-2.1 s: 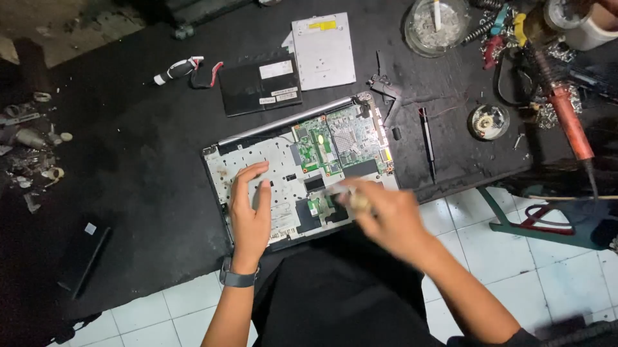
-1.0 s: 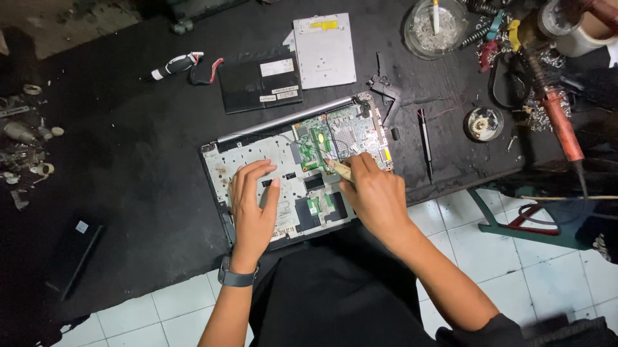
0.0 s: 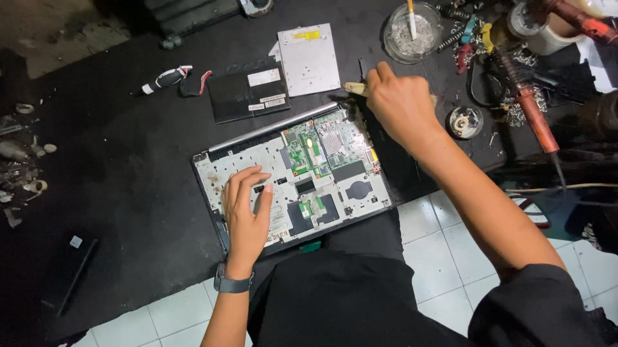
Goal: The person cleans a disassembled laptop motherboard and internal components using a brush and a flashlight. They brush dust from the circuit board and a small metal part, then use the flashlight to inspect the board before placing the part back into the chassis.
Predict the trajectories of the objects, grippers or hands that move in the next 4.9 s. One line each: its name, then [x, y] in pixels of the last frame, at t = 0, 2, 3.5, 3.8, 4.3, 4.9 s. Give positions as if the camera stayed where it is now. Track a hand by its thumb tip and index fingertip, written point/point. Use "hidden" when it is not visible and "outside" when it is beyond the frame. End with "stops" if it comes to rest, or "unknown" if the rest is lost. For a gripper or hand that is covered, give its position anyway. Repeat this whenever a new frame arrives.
wooden-handled paintbrush: [359, 89] [436, 118] stops
slim black screwdriver: hidden [407, 124] [361, 151] [364, 149] [364, 156] [367, 150]
left hand: [267, 187]/[270, 177] [349, 320]/[352, 330] [342, 174]/[339, 138] stops
right hand: [387, 88]/[384, 93] [412, 142]/[415, 146] [355, 153]/[368, 139] [348, 150]/[373, 135] [351, 152]/[374, 143] [351, 151]/[375, 145]

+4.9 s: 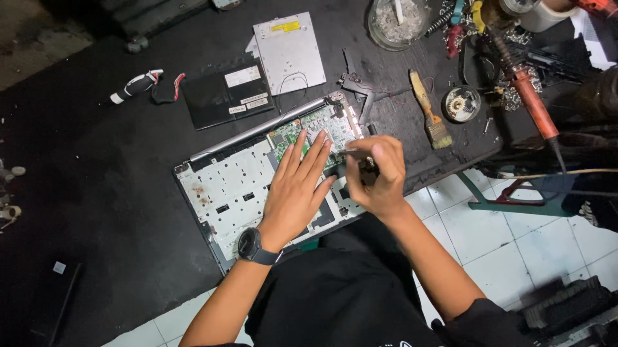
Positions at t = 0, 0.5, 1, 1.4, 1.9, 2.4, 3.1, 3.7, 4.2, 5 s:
slim black screwdriver: [359, 154] [356, 155] [359, 153] [369, 164] [371, 170] [374, 161] [376, 154] [331, 105] [323, 111] [317, 123]
left hand: [335, 179]/[330, 142] [334, 179]/[330, 143] [334, 179]/[335, 144] [332, 175]/[329, 154] [329, 171]/[329, 165] [285, 65]/[277, 67] [279, 32]/[278, 28] [347, 190]/[332, 158] stops
right hand: [343, 153]/[368, 149] [342, 154]/[365, 151] [345, 156]/[372, 143] [351, 164]/[398, 157] [353, 169]/[404, 160] [354, 159]/[400, 147] [354, 159]/[401, 147] [320, 114]/[348, 72] [314, 123]/[333, 89] [311, 129]/[318, 106]

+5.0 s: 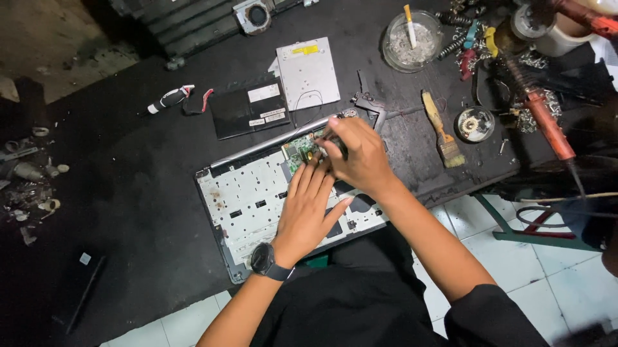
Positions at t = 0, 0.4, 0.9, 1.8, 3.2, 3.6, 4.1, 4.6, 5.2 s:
slim black screwdriver: [325, 135] [326, 138] [326, 133] [328, 133] [339, 131] [349, 131] [374, 123] [365, 125] [384, 121]
left hand: [351, 200]/[338, 170] [351, 200]/[338, 171] [350, 199]/[338, 171] [329, 198]/[324, 166] [301, 202]/[282, 209] [284, 177]/[298, 165] [322, 136]/[324, 134] [299, 77]/[302, 72] [327, 144]/[332, 132]
right hand: [321, 141]/[326, 118] [320, 139]/[332, 117] [319, 138]/[332, 115] [321, 139]/[334, 112] [328, 135]/[351, 111] [331, 135]/[372, 106] [349, 131]/[409, 98] [340, 134]/[384, 105] [357, 125]/[422, 99]

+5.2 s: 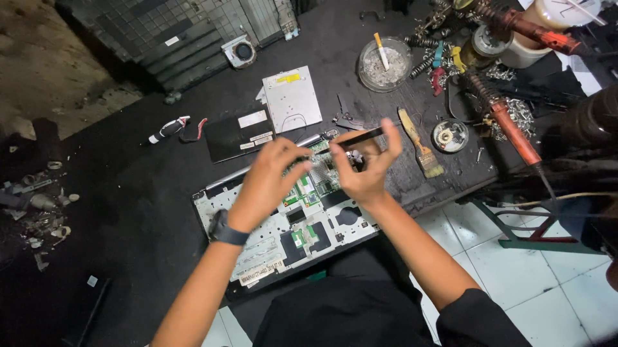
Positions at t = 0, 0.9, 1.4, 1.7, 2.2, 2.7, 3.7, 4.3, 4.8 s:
wooden-handled paintbrush: [419, 144] [418, 138] [434, 123] [355, 192] [334, 201] [321, 213] [332, 199] [322, 203] [329, 204]
slim black screwdriver: [357, 139] [383, 161] stops
small square metal heatsink: [325, 173] [303, 207] [310, 211] stops
left hand: [307, 162]/[312, 151] [316, 213]/[312, 207] [311, 219]/[298, 195] [315, 221]/[303, 198] [309, 218]/[302, 201] [303, 224]/[300, 208] stops
right hand: [334, 144]/[386, 117] [417, 151]/[437, 148] [426, 146]/[438, 144] [345, 196]/[347, 185] [320, 205]/[321, 201] [312, 212]/[316, 211] [318, 211]/[321, 207] [315, 211]/[317, 208] [319, 214]/[319, 212]

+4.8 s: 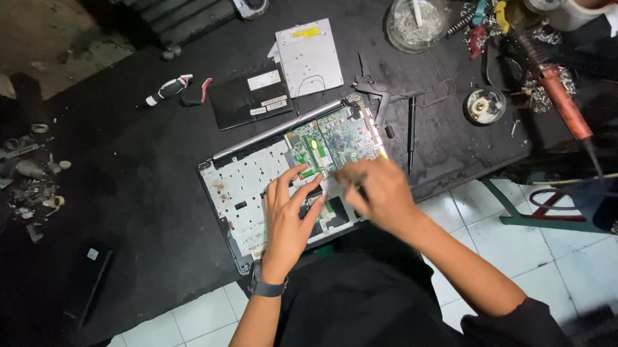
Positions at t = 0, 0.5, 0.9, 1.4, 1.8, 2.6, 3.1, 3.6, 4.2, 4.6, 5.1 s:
wooden-handled paintbrush: [350, 177] [382, 153] [397, 175] [398, 175] [417, 197] [359, 205] [366, 197] [368, 198] [368, 200] [375, 204] [355, 214]
small square metal heatsink: [330, 186] [333, 186] [337, 189] [337, 187] [304, 202] [329, 193] stops
left hand: [322, 198]/[322, 178] [324, 198]/[323, 179] [341, 199]/[327, 188] [338, 198]/[335, 177] [287, 196]/[311, 180] [294, 191]/[331, 171] [295, 194]/[334, 175] stops
right hand: [340, 188]/[340, 186] [367, 158]/[367, 155] [386, 176]/[382, 170] [389, 174]/[386, 169] [399, 196]/[398, 186] [343, 201]/[346, 202] [343, 197]/[346, 201] [353, 189]/[352, 193] [350, 200]/[352, 205] [358, 195]/[357, 194] [342, 210]/[342, 206]

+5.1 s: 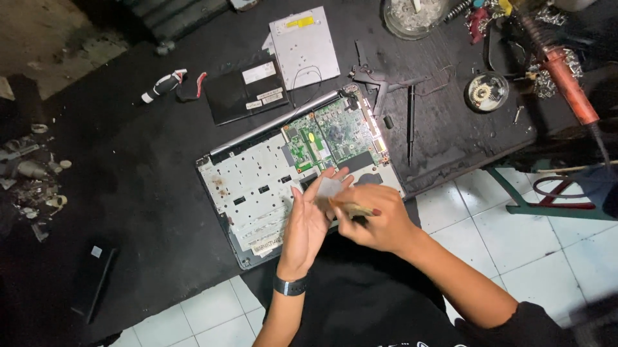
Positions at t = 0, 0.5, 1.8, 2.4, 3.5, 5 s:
wooden-handled paintbrush: [351, 207] [348, 200] [364, 190] [370, 197] [403, 183] [400, 188]
small square metal heatsink: [328, 189] [327, 186] [329, 190] [330, 192] [330, 205] [322, 201]
left hand: [291, 188]/[333, 168] [290, 187]/[329, 167] [293, 188]/[336, 167] [303, 187]/[339, 167] [324, 205]/[339, 179] [316, 201]/[332, 177]
right hand: [337, 204]/[338, 200] [336, 199]/[333, 197] [344, 189]/[343, 187] [350, 195]/[352, 194] [395, 181]/[392, 178] [386, 189]/[385, 182]

